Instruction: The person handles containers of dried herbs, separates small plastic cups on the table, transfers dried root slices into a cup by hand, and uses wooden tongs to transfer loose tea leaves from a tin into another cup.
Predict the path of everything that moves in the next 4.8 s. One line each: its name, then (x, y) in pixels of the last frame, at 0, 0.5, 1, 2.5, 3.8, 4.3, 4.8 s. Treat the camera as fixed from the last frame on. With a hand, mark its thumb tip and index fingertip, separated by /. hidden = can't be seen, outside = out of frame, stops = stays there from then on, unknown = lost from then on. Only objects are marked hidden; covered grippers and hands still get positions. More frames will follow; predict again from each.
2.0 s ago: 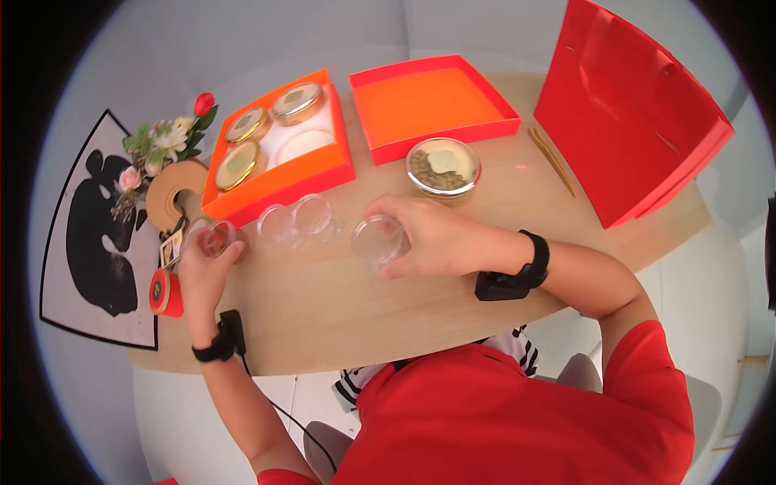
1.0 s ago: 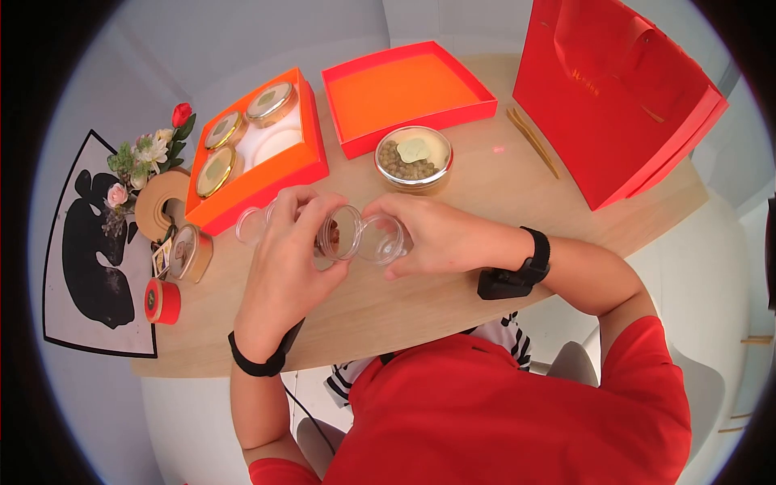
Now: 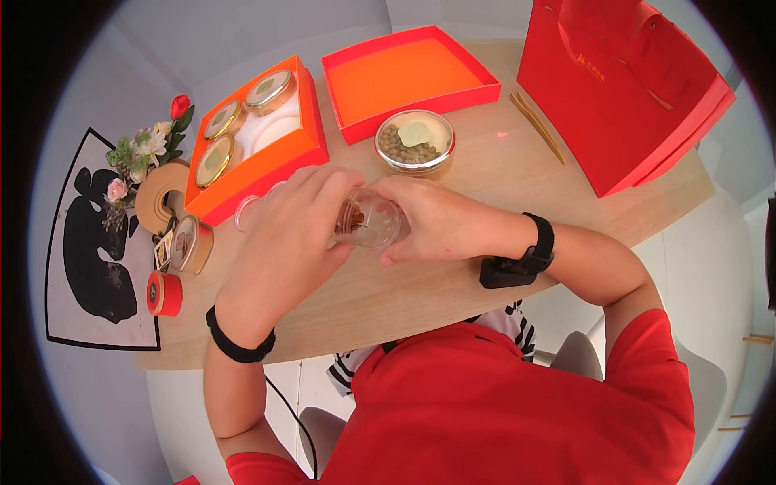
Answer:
clear plastic jar of dried root slices: (341, 217) (332, 221) (336, 219) (349, 221) (364, 216) stops
left hand: (341, 242)/(355, 182) (338, 248)/(323, 187) (340, 235)/(335, 189) (349, 244)/(353, 187) (361, 243)/(387, 181) (362, 239)/(386, 175) (358, 245)/(383, 173)
right hand: (386, 258)/(367, 199) (401, 241)/(378, 184) (396, 252)/(368, 232) (395, 251)/(364, 227) (430, 213)/(413, 204) (428, 231)/(379, 210) (432, 231)/(396, 214)

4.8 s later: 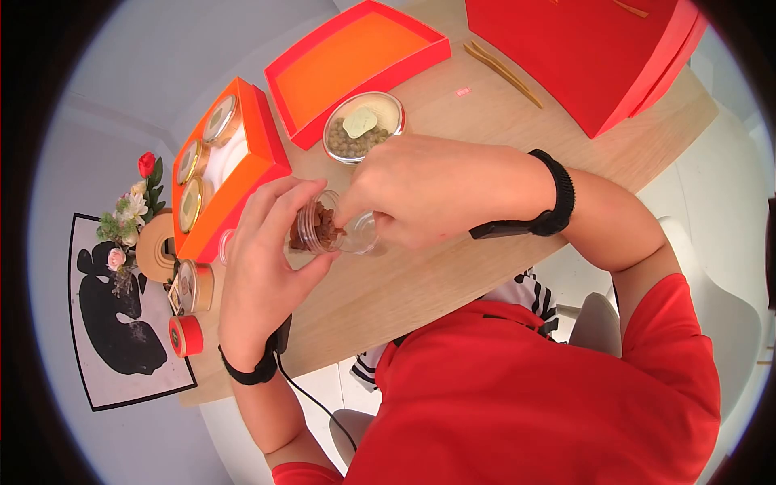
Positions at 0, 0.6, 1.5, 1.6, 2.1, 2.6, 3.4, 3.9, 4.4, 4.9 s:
right hand: (392, 227)/(351, 217) (391, 237)/(348, 221) (388, 235)/(343, 222) (391, 232)/(350, 218) (391, 208)/(354, 215) (388, 231)/(348, 221) (386, 227)/(343, 213) (387, 231)/(348, 223) (386, 215)/(346, 215) (387, 222)/(339, 221)

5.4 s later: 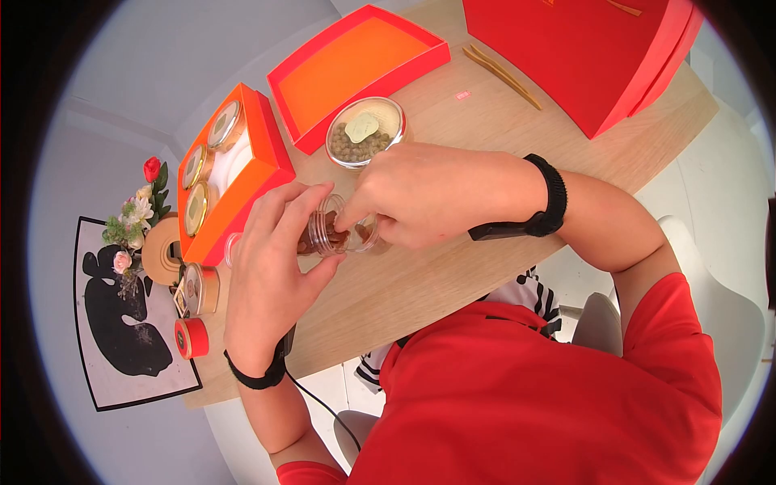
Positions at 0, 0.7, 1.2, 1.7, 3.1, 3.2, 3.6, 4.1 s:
clear plastic jar of dried root slices: (316, 229) (314, 225) (311, 218) (310, 220) (304, 220) (306, 219) (305, 218) hidden
left hand: (328, 259)/(326, 186) (328, 249)/(326, 178) (332, 245)/(308, 178) (335, 250)/(318, 181) (334, 247)/(302, 179) stops
right hand: (388, 229)/(352, 224) (381, 225)/(336, 206) (387, 225)/(346, 209) (381, 221)/(345, 214) (387, 204)/(326, 199) (389, 203)/(327, 197) (390, 204)/(344, 207) (384, 206)/(344, 211)

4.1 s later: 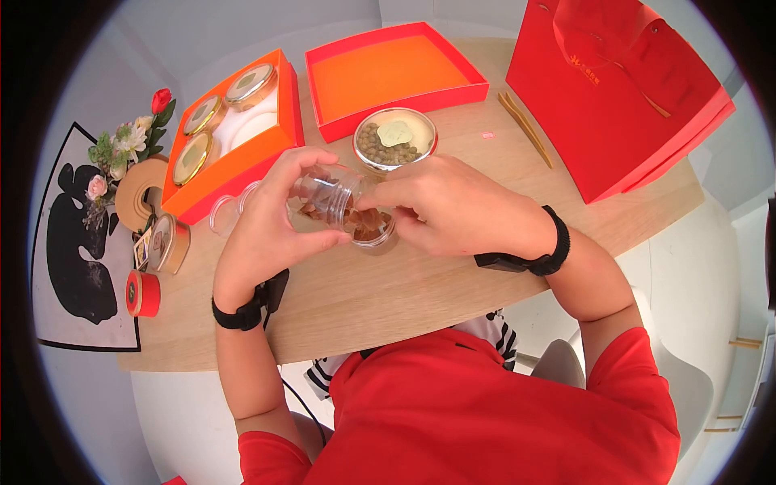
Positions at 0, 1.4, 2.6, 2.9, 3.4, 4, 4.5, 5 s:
right hand: (407, 213)/(367, 206) (399, 215)/(362, 208) (394, 224)/(356, 195) (394, 222)/(356, 196) (390, 224)/(356, 205) (401, 211)/(355, 190) (400, 216)/(363, 203) (400, 218)/(361, 201)

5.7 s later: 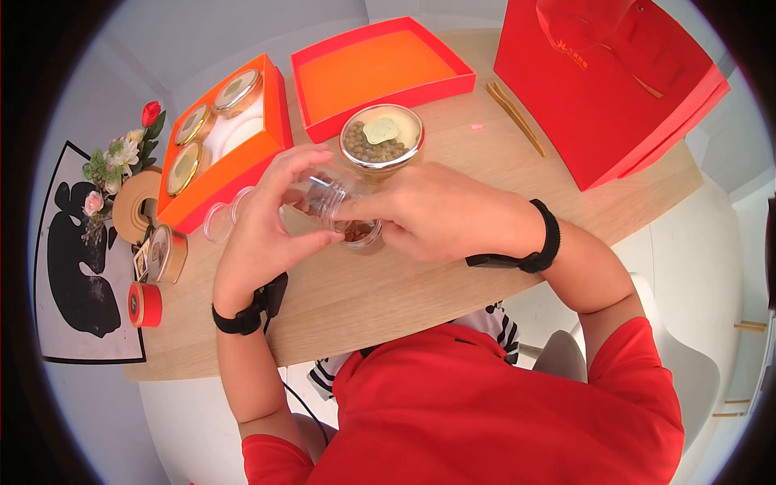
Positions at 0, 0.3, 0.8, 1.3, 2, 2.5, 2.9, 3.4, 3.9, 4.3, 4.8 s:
right hand: (392, 222)/(343, 222) (390, 212)/(347, 206) (392, 209)/(350, 206) (385, 227)/(351, 223) (391, 222)/(346, 218) (378, 222)/(335, 183) (391, 219)/(340, 191) (377, 230)/(332, 168) (383, 223)/(341, 183) (385, 216)/(337, 189) (390, 220)/(334, 178)

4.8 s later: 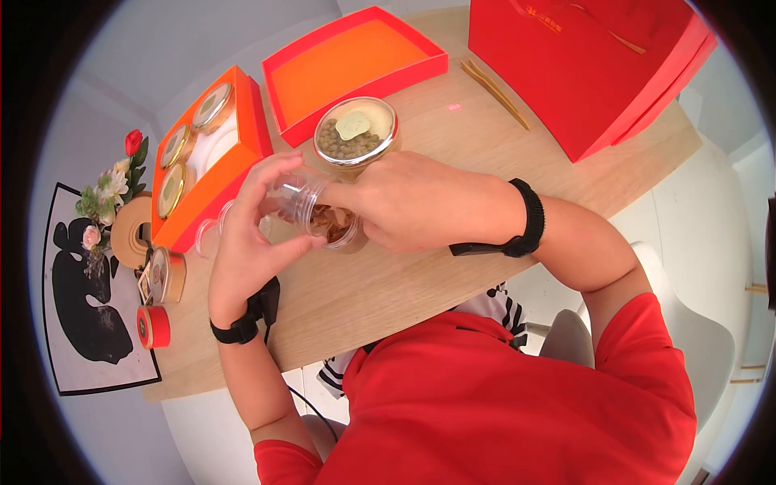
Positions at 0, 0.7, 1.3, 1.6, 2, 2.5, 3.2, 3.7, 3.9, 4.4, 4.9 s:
right hand: (368, 216)/(305, 182) (366, 213)/(328, 206) (361, 215)/(318, 206) (360, 212)/(320, 210) (360, 211)/(335, 215) (356, 220)/(338, 216) (366, 216)/(333, 218) (361, 224)/(334, 228) (363, 224)/(338, 226) (360, 227)/(340, 231) (357, 235)/(337, 235)

